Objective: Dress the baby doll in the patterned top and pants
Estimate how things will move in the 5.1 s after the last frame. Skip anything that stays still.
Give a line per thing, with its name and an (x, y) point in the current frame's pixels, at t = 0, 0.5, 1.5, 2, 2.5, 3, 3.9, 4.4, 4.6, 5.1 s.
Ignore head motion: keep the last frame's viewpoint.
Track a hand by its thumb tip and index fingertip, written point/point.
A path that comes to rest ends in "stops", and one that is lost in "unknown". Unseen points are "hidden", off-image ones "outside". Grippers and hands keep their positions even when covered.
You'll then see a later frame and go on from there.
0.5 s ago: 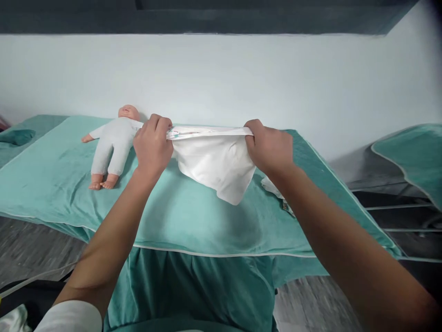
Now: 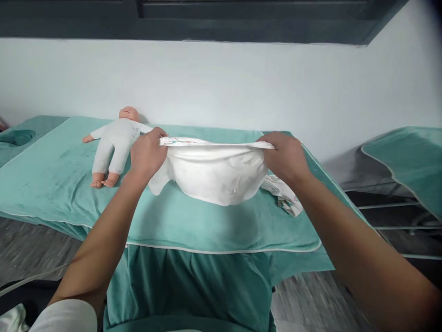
white patterned baby top: (214, 169) (199, 178) (198, 166) stops
left hand: (163, 142)/(166, 139) (178, 161)/(181, 158) (187, 151)/(182, 145) (189, 148)/(182, 144) (192, 154)/(185, 148) (192, 164)/(188, 157) (186, 179)/(183, 187) stops
right hand: (265, 149)/(255, 147) (221, 159)/(217, 153) (205, 155)/(211, 142) (205, 153)/(212, 142) (202, 156)/(202, 149) (196, 165)/(201, 156) (214, 186)/(213, 188) (234, 171)/(234, 173) (243, 167)/(247, 168) (255, 159)/(254, 152)

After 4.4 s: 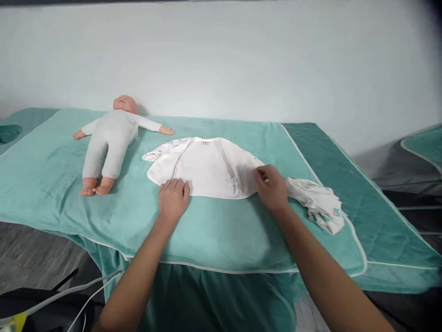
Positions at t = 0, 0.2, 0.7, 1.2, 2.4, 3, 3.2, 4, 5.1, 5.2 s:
right hand: (253, 174)/(252, 176) (262, 168)/(265, 169) (277, 158)/(276, 149) (265, 163)/(260, 157) (275, 162)/(276, 156) (250, 176)/(250, 167) (255, 177)/(257, 169) (221, 166)/(226, 155) (210, 153)/(212, 144) (209, 153)/(211, 144)

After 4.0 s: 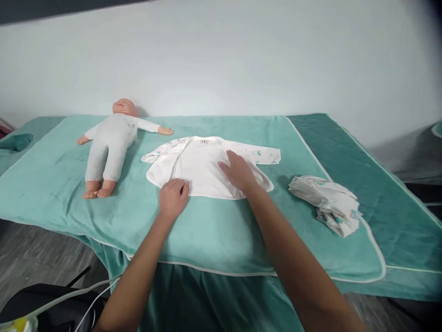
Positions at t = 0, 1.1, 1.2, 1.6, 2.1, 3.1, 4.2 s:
left hand: (186, 182)/(184, 192) (186, 182)/(184, 193) (185, 182)/(183, 194) (152, 169)/(148, 159) (144, 158)/(148, 152) (151, 152)/(148, 145) (164, 163)/(163, 164)
right hand: (220, 165)/(225, 153) (209, 152)/(211, 142) (208, 152)/(210, 142) (189, 153)/(179, 143) (186, 150)/(183, 147) (180, 153)/(178, 148) (186, 152)/(185, 152)

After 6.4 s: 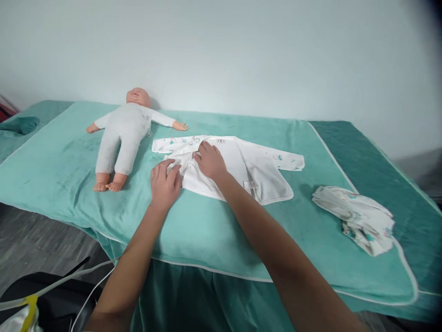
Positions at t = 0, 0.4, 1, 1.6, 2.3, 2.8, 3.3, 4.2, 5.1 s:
baby doll with white body: (126, 128) (126, 128) (126, 128) (126, 128) (126, 128) (126, 128) (126, 128) (139, 129) (229, 163)
white patterned baby top: (224, 169) (224, 169) (224, 169) (223, 169) (222, 169) (220, 166) (216, 172) stops
left hand: (175, 173)/(180, 168) (187, 178)/(188, 176) (165, 170)/(163, 164) (185, 180)/(187, 180) (180, 176)/(176, 188) (179, 175)/(177, 186) (159, 169)/(161, 164) (128, 129)/(135, 126) (210, 162)/(207, 155)
right hand: (195, 154)/(197, 146) (189, 151)/(185, 140) (186, 152)/(185, 145) (198, 149)/(202, 139) (181, 186)/(181, 170) (223, 167)/(235, 156) (206, 170)/(214, 158) unknown

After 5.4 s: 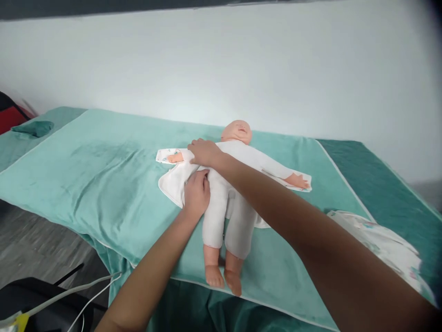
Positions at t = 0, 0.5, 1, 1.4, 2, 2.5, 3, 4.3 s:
baby doll with white body: (231, 180) (240, 184) (245, 182) (242, 180) (242, 182) (227, 175) (220, 172) (216, 170)
white patterned baby top: (181, 183) (202, 189) (201, 188) (200, 188) (201, 187) (255, 206) (254, 204) (255, 194)
left hand: (203, 177)/(210, 172) (190, 160)/(189, 161) (181, 158)/(182, 159) (194, 158)/(196, 161) (188, 157)/(189, 157) (205, 145)/(206, 146) (219, 149)/(219, 153) (258, 156)/(268, 148)
right hand: (191, 160)/(190, 153) (195, 158)/(202, 154) (199, 160)/(212, 159) (197, 156)/(204, 154) (276, 162)/(273, 167) (252, 167)/(251, 151) (242, 172)/(242, 160) (246, 169)/(246, 164)

